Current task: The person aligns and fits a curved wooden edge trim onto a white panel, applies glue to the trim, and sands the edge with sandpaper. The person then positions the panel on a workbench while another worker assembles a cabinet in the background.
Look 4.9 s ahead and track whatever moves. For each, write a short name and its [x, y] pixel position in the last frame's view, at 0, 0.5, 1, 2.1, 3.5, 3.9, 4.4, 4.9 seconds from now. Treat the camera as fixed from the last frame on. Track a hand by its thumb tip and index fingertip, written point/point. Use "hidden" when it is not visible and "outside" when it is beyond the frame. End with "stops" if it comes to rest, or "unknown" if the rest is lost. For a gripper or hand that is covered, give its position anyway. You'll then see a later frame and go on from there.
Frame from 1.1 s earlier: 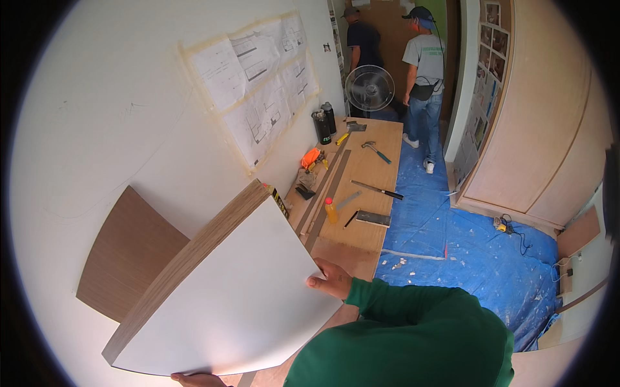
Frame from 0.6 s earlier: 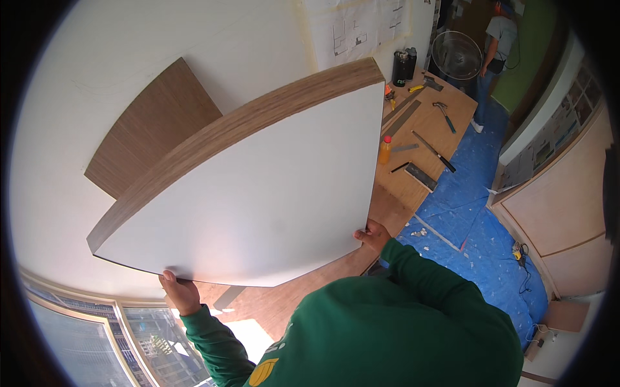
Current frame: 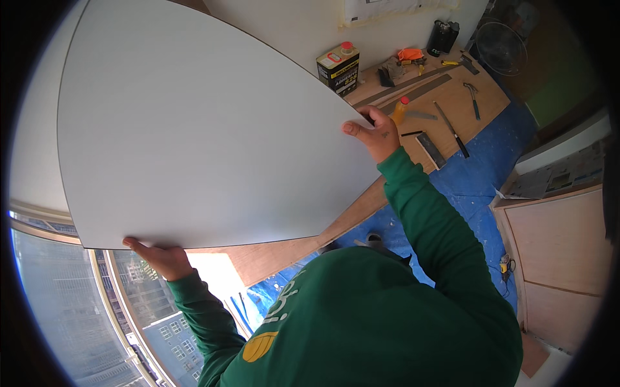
white panel with wood-grain edge trim: [203, 145] [322, 228] [322, 237] [330, 231] [333, 220] [339, 220] [346, 211] [347, 208]
left hand: [126, 243]/[132, 222] [282, 311]/[286, 292] [297, 306]/[301, 289] [299, 292]/[297, 289] [345, 256]/[343, 263] [341, 190]/[335, 176] [340, 184]/[332, 167] [340, 187]/[332, 168]
right hand: [342, 127]/[352, 117] [320, 172]/[327, 156] [318, 186]/[323, 169] [432, 207]/[439, 213] [423, 207]/[417, 213] [423, 220]/[417, 225] [410, 216]/[410, 207] [422, 182]/[422, 177]

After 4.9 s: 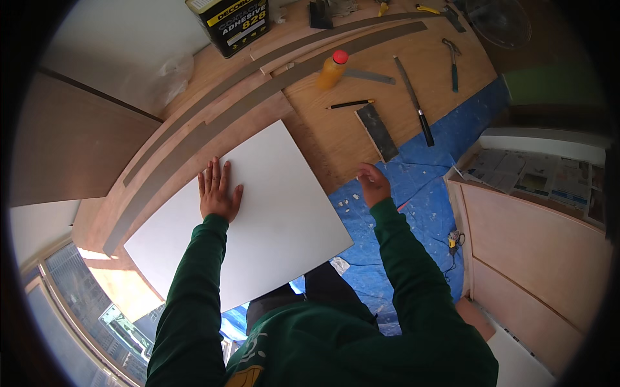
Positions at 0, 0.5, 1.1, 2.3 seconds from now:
right hand: [358, 175]/[359, 166] [353, 168]/[354, 162] [290, 130]/[290, 121] [320, 158]/[312, 153]

